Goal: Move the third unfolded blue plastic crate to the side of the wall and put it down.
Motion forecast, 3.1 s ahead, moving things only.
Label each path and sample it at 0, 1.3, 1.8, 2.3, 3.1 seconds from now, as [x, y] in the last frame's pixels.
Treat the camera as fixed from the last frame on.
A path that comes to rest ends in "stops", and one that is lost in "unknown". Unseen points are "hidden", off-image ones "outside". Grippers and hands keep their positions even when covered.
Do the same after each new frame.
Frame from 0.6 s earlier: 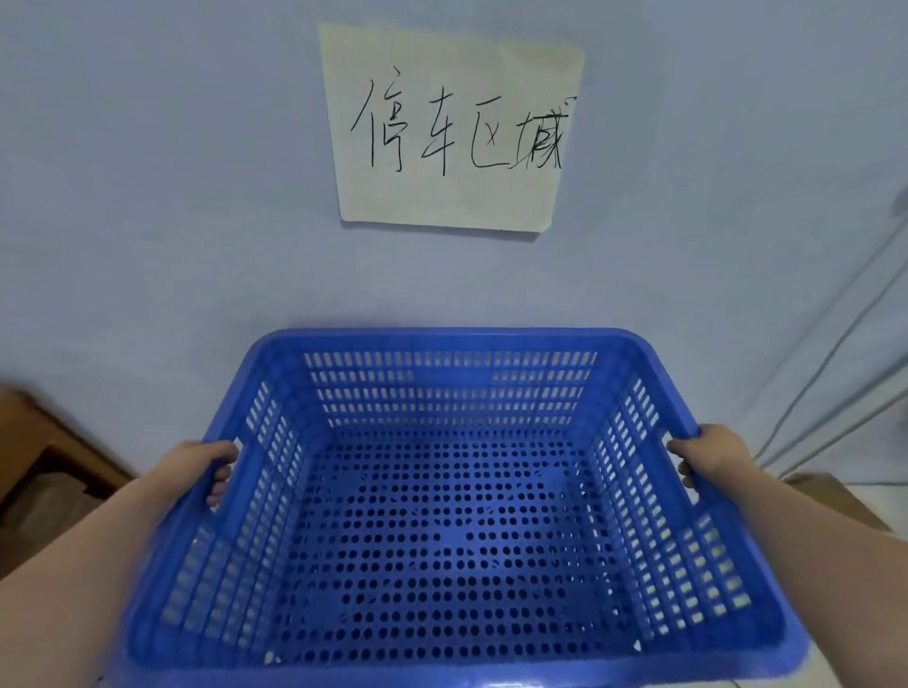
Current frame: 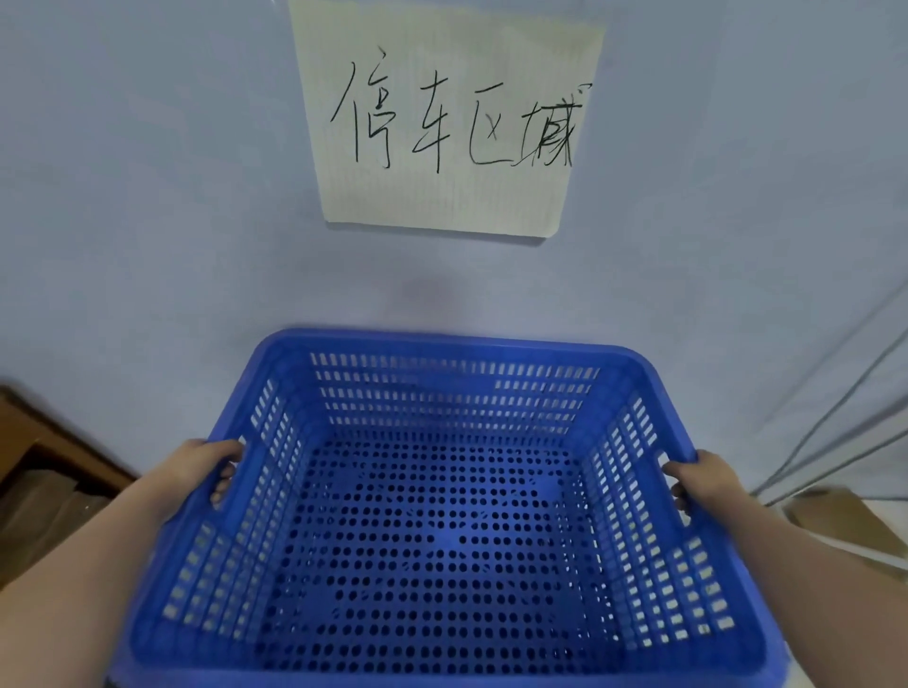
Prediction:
blue plastic crate: [448, 511] [454, 503] [455, 492] [454, 497] [447, 504]

